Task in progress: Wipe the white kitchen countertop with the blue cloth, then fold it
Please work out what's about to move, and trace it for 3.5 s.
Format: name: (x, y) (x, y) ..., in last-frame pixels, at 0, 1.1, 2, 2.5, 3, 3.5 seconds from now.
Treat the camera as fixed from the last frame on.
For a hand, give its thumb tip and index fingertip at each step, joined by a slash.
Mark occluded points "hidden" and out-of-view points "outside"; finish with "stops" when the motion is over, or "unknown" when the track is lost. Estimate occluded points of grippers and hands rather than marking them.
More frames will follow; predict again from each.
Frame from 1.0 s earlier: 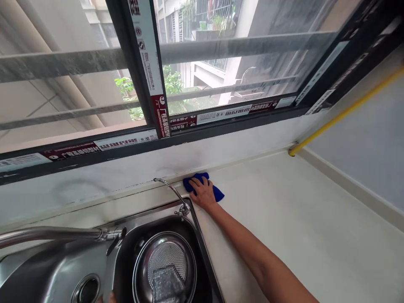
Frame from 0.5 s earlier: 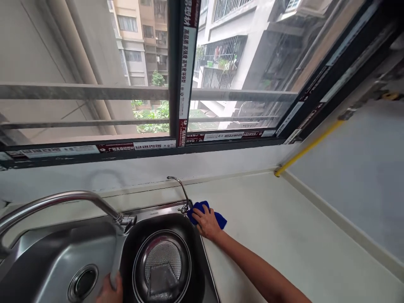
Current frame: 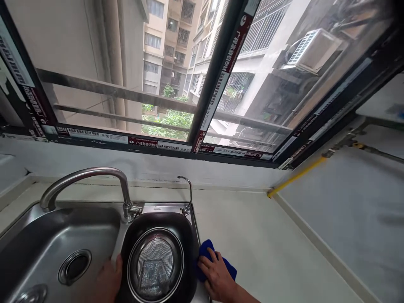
blue cloth: (215, 262) (206, 236) outside (229, 263) (225, 261) outside
left hand: (116, 268)/(119, 260) (119, 261)/(113, 262) (121, 255)/(114, 265) stops
right hand: (208, 285)/(197, 263) (194, 248)/(190, 237) outside (220, 263)/(219, 245) (214, 263)/(212, 245) outside

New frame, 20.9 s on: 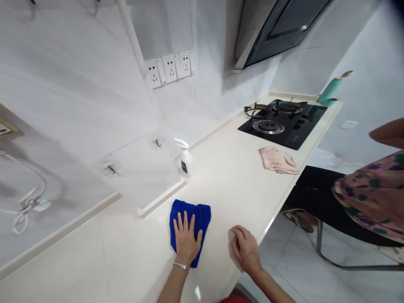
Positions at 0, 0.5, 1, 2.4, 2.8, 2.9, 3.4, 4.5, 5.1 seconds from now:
blue cloth: (189, 229) (198, 200) (198, 196) hidden hidden hidden (126, 231) (174, 292) (113, 258)
left hand: (199, 230)/(195, 214) (206, 205)/(205, 191) (204, 199)/(204, 188) unknown

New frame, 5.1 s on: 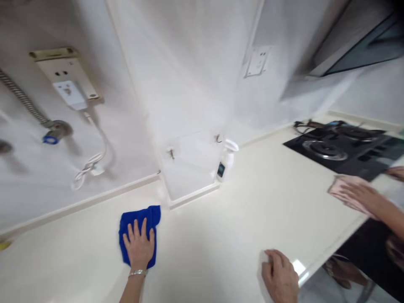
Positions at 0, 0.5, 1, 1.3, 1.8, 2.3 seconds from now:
blue cloth: (139, 236) (151, 241) (165, 247) (175, 251) (255, 260) (280, 242)
right hand: (267, 262)/(265, 253) (271, 258)/(264, 245) (273, 260)/(266, 248) (271, 263)/(263, 251) (303, 264)/(293, 255) (313, 256)/(304, 250)

